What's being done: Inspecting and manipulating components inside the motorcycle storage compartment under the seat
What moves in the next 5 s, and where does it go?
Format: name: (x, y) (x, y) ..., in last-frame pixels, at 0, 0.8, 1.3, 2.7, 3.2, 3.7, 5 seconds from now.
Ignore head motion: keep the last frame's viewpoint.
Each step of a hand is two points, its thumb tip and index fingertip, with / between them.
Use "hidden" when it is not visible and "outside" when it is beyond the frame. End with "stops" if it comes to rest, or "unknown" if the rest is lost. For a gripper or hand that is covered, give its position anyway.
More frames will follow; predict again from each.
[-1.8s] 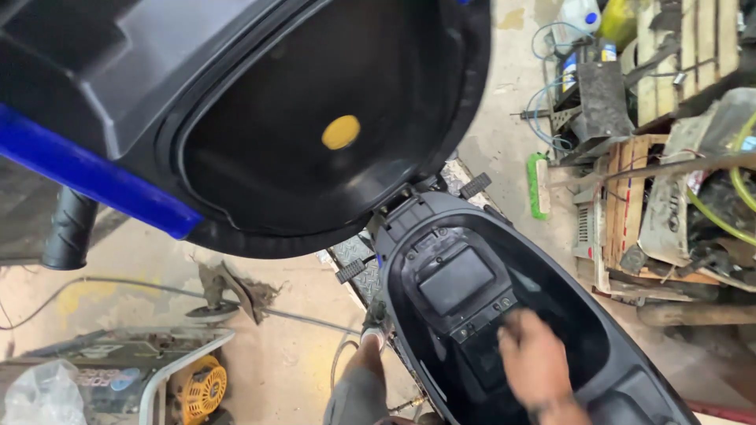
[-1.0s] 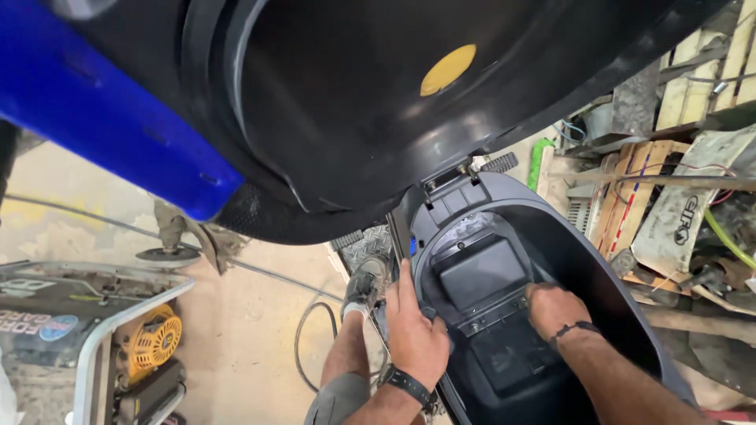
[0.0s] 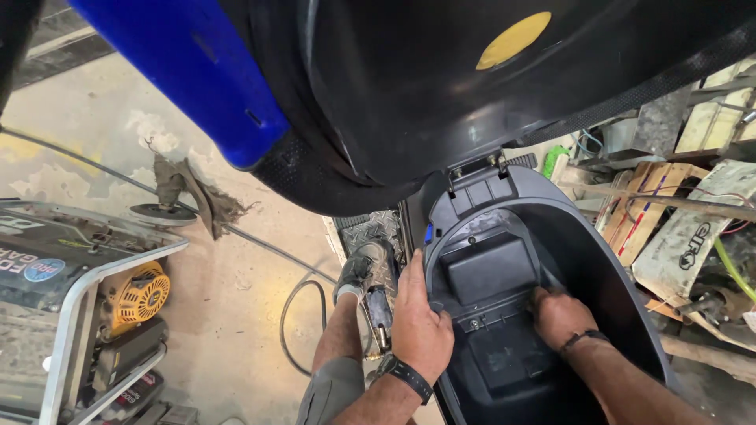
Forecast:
left hand: (433, 313)/(414, 252) (437, 313)/(416, 251) (438, 313)/(418, 251) (435, 319)/(414, 258) (442, 329)/(420, 268) (443, 326)/(422, 264) (436, 315)/(414, 257)
right hand: (544, 316)/(539, 307) (530, 309)/(535, 306) (478, 332)/(486, 330) (479, 333)/(481, 333) (479, 339)/(483, 336) (483, 333)/(486, 332) (506, 336)/(505, 319)

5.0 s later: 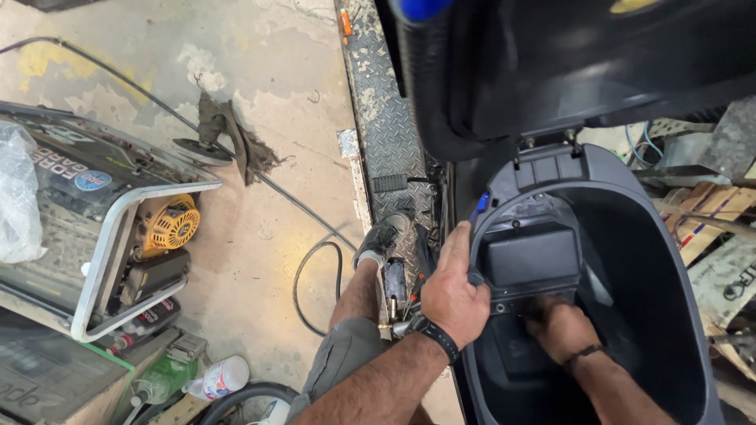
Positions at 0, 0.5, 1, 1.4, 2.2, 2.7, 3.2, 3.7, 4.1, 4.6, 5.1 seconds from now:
black plastic storage tub with hinged seat: (572, 301) (574, 319) (570, 318) (568, 314) (575, 320) (568, 323) (568, 317) stops
right hand: (531, 326)/(533, 310) (669, 357)/(649, 335) (653, 315)/(682, 327) (654, 323)/(676, 344) (522, 323)/(514, 318) (496, 312)/(495, 307) (495, 310)/(503, 309) (493, 311)/(507, 312) (495, 316)/(499, 309) (494, 316)/(503, 315) (494, 300)/(507, 314)

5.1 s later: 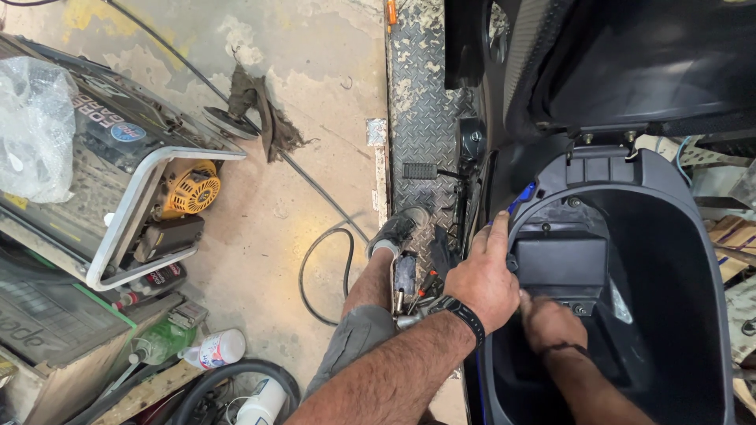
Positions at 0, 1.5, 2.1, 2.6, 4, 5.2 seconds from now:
black plastic storage tub with hinged seat: (606, 307) (608, 306) (605, 305) (608, 304) (618, 325) (608, 314)
right hand: (516, 296)/(525, 312) (524, 308)/(519, 315) (510, 310)/(517, 309) (513, 311)/(518, 311) (561, 340)/(565, 330) (690, 343)/(715, 375)

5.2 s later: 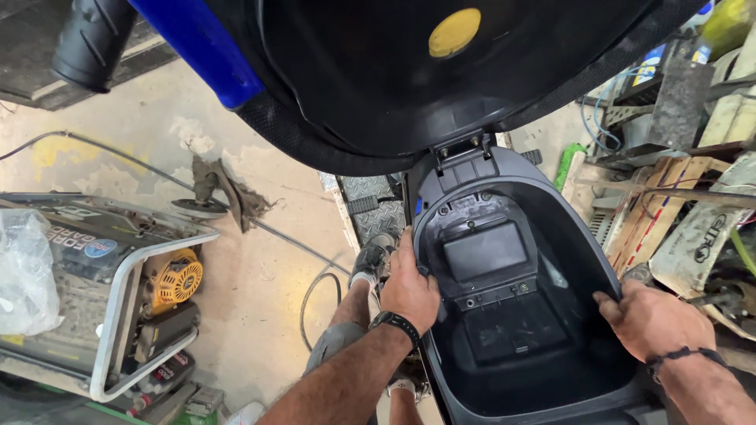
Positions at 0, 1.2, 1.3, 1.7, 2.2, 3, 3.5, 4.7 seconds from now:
black plastic storage tub with hinged seat: (520, 289) (506, 281) (504, 280) (504, 276) stops
right hand: (595, 294)/(628, 316) (482, 305)/(480, 297) (482, 306)/(480, 299) (476, 314)/(483, 308) (472, 310)/(480, 307) (475, 301)/(488, 301) (466, 294)/(478, 310) (461, 289)/(478, 307)

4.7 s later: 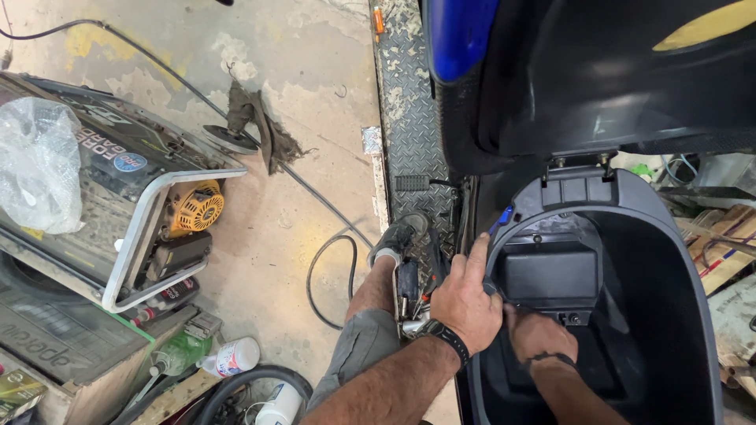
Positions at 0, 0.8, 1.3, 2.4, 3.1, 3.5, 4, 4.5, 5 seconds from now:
left hand: (494, 296)/(482, 234) (492, 295)/(484, 234) (491, 296)/(485, 234) (491, 299)/(482, 236) (486, 343)/(466, 271) (484, 343)/(463, 277) stops
right hand: (509, 305)/(519, 325) (522, 320)/(537, 321) (588, 329)/(581, 326) (570, 326)/(586, 322) (574, 330)/(578, 320) (570, 324)/(580, 320) (570, 315)/(583, 322) (567, 321)/(581, 316) (511, 323)/(512, 321)

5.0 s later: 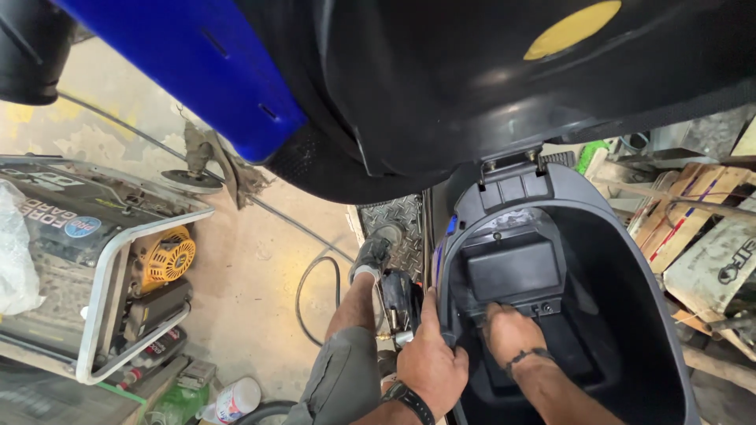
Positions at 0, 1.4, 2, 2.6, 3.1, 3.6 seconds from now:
black plastic storage tub with hinged seat: (552, 305) (553, 295) (551, 294) (561, 296) (557, 291) (558, 288)
left hand: (456, 350)/(428, 287) (454, 266)/(446, 221) stops
right hand: (490, 324)/(492, 321) (478, 236)/(476, 247) (480, 235)/(491, 241) (478, 230)/(487, 238) (472, 229)/(470, 234) (472, 231)/(468, 236)

